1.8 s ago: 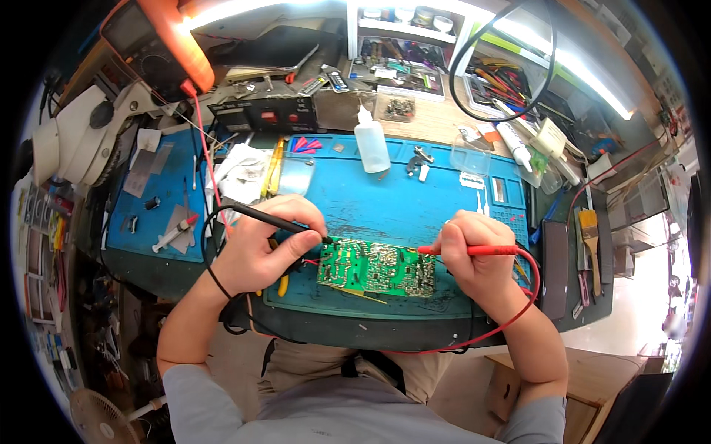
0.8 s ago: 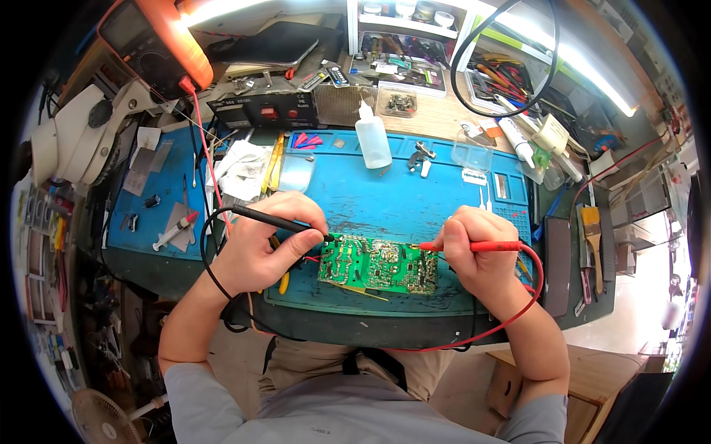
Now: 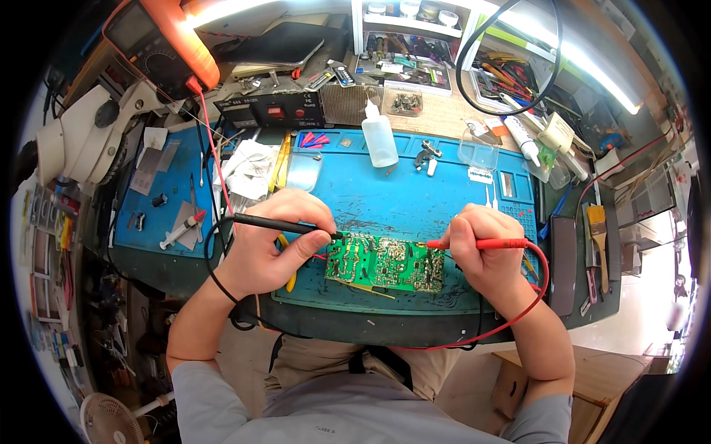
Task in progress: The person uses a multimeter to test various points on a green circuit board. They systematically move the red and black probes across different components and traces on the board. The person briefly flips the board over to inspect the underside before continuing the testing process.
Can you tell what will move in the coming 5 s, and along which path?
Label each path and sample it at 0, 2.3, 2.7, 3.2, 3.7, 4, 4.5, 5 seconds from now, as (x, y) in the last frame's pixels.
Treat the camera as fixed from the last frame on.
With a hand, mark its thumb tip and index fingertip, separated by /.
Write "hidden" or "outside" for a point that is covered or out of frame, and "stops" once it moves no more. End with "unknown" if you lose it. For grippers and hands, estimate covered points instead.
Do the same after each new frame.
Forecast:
black multimeter probe: (283, 225) (292, 231) (290, 232) (291, 231) (287, 233) (290, 233) (302, 231) (302, 231)
left hand: (330, 239)/(325, 231) (337, 245)/(334, 237) (335, 245)/(331, 236) (335, 245)/(330, 235) (334, 246)/(329, 235) (334, 246)/(331, 237) (339, 247)/(336, 239) (340, 247)/(337, 239)
right hand: (444, 224)/(463, 242) (446, 223)/(465, 242) (445, 224)/(464, 241) (444, 222)/(461, 241) (451, 217)/(467, 241) (450, 216)/(467, 239) (458, 215)/(469, 239) (459, 215)/(471, 239)

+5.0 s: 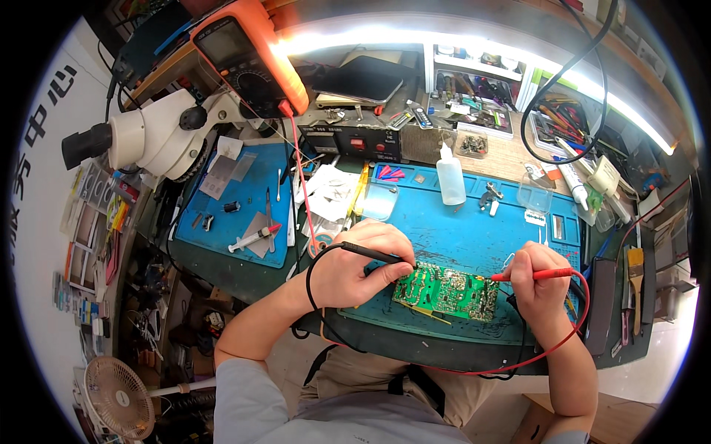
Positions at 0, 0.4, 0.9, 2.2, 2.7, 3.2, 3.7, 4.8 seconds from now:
right hand: (513, 253)/(521, 275) (513, 255)/(521, 275) (509, 254)/(515, 275) (499, 256)/(510, 275) (508, 252)/(505, 273) (509, 253)/(506, 273) (501, 255)/(513, 276) (504, 255)/(515, 277)

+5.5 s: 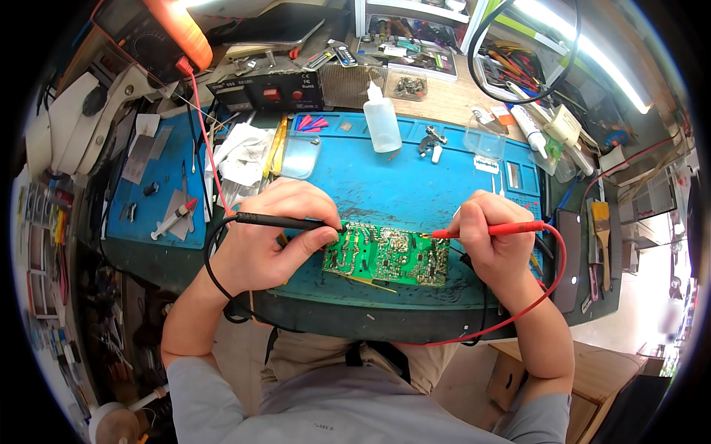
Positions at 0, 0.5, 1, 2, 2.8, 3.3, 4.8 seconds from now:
black multimeter probe: (286, 222) (286, 218) (289, 215) hidden (297, 215) stops
red multimeter probe: (488, 230) (491, 228) (494, 229) (494, 227) (429, 186) (416, 192) (419, 193)
right hand: (455, 208)/(468, 231) (458, 206)/(468, 228) (459, 205)/(464, 225) (467, 201)/(466, 225) (394, 190)/(397, 197) (386, 193)/(386, 202) (387, 196)/(387, 208)

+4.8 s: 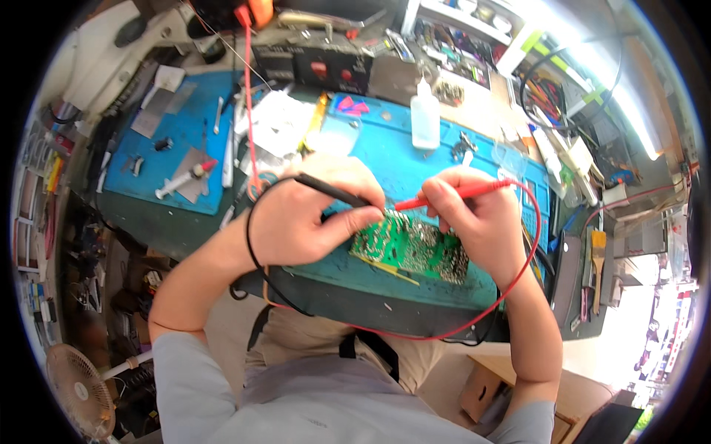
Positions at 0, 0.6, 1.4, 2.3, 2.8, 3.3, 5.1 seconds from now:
black multimeter probe: (340, 194) (347, 199) (334, 200) (333, 196) (327, 190) (326, 190) hidden
red multimeter probe: (455, 193) (450, 201) (449, 199) (459, 195) (467, 203) (460, 207) (446, 227)
left hand: (372, 222)/(372, 211) (376, 224)/(374, 215) (373, 223)/(372, 214) (373, 219)/(371, 210) (363, 210)/(361, 201) (363, 209)/(361, 201) unknown
right hand: (427, 191)/(421, 203) (424, 197)/(420, 204) (418, 195)/(418, 202) (431, 185)/(429, 196) (438, 186)/(438, 201) (429, 197)/(435, 208) (412, 225)/(428, 226)

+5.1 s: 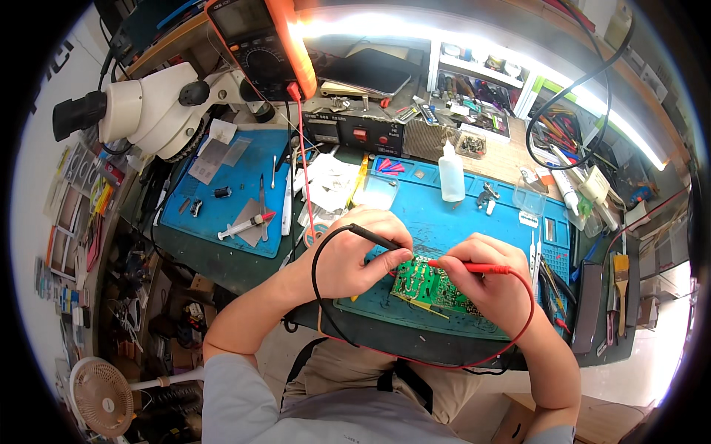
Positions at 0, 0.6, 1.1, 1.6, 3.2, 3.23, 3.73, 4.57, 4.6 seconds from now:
red multimeter probe: (468, 266) (479, 259) (544, 262) (526, 265) stops
right hand: (440, 266)/(453, 266) (455, 253)/(463, 256) (519, 241)/(519, 264) (498, 246)/(506, 268) (503, 247)/(508, 270) stops

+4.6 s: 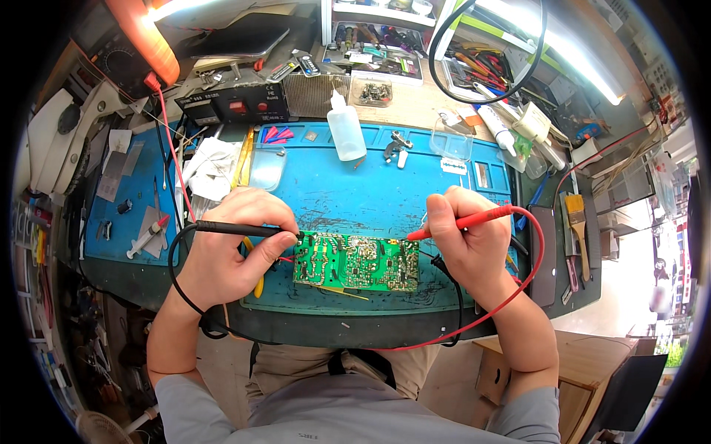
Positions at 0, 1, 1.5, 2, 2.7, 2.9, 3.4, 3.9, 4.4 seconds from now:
black multimeter probe: (244, 230) (264, 227) (260, 227) (248, 230) stops

